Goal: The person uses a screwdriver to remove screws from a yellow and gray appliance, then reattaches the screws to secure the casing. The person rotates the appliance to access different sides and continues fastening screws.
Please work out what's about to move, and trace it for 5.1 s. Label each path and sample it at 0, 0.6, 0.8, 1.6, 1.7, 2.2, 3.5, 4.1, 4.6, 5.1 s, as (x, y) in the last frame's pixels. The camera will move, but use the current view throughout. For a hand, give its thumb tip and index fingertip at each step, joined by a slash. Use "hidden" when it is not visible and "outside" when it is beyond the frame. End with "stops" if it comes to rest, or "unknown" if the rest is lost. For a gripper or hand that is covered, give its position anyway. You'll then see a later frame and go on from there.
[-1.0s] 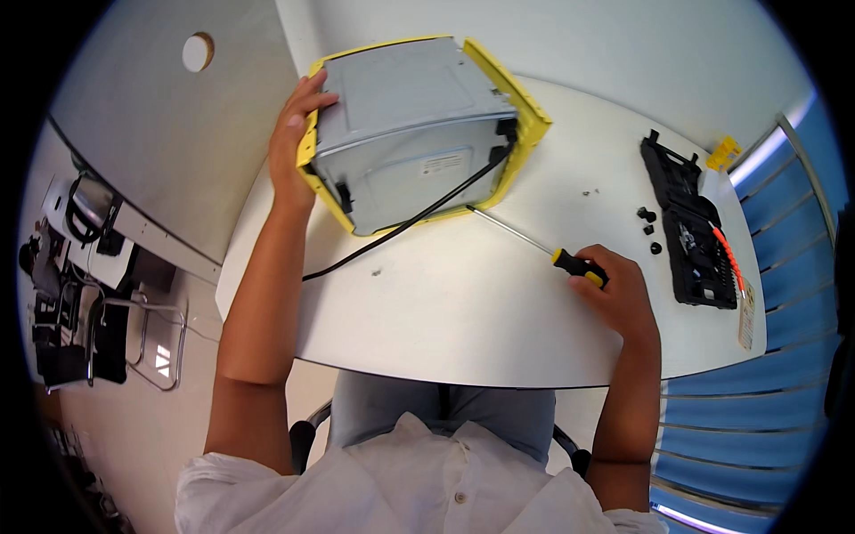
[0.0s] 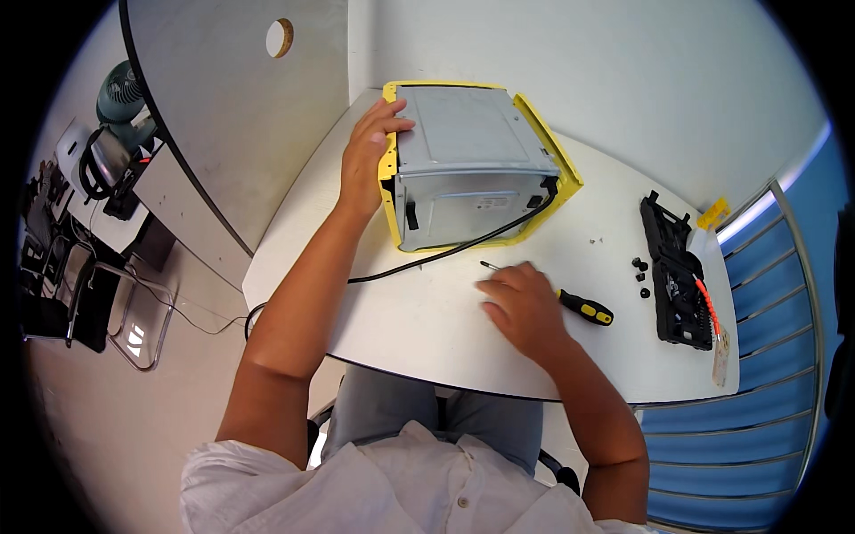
left hand: (377, 133)/(411, 127) (380, 133)/(414, 128) (373, 134)/(405, 126) (422, 244)/(422, 137) (423, 239)/(418, 139) (426, 234)/(417, 157) (421, 225)/(418, 150) (541, 142)/(544, 107) (536, 154)/(521, 127) (536, 154)/(519, 125)
right hand: (489, 309)/(482, 287) (425, 276)/(430, 272) (502, 256)/(504, 255) (588, 248)/(592, 239) (588, 246)/(592, 236) (587, 242)/(592, 232) (565, 241)/(571, 244) (579, 336)/(585, 317) (573, 331)/(581, 315) (573, 330)/(581, 314)

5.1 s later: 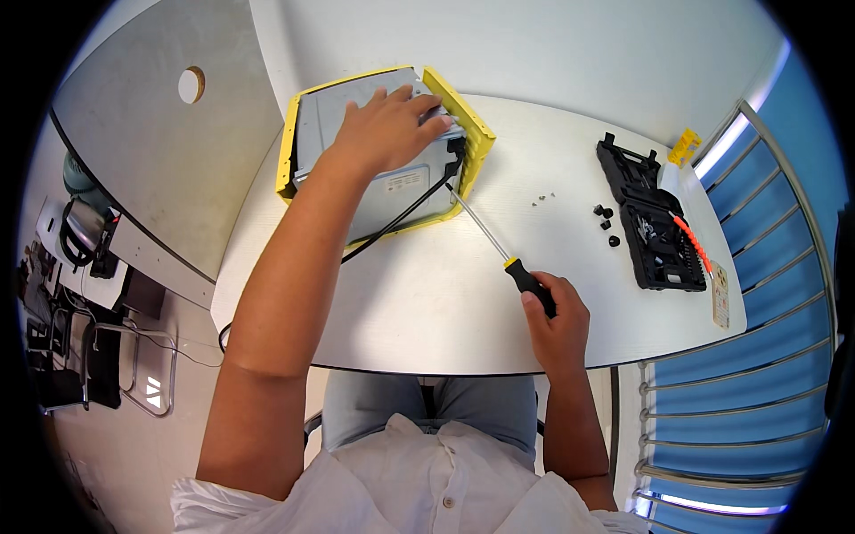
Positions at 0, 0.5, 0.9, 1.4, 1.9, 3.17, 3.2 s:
left hand: (444, 121)/(427, 98) (445, 122)/(427, 98) (444, 123)/(428, 101) (449, 127)/(432, 104) (514, 293)/(505, 313) (511, 267)/(530, 274) (513, 266)/(530, 275)
right hand: (527, 295)/(535, 276) (521, 297)/(533, 276) (528, 306)/(526, 278) (518, 322)/(532, 283) (532, 311)/(542, 280) (535, 328)/(553, 293) (532, 329)/(552, 294)

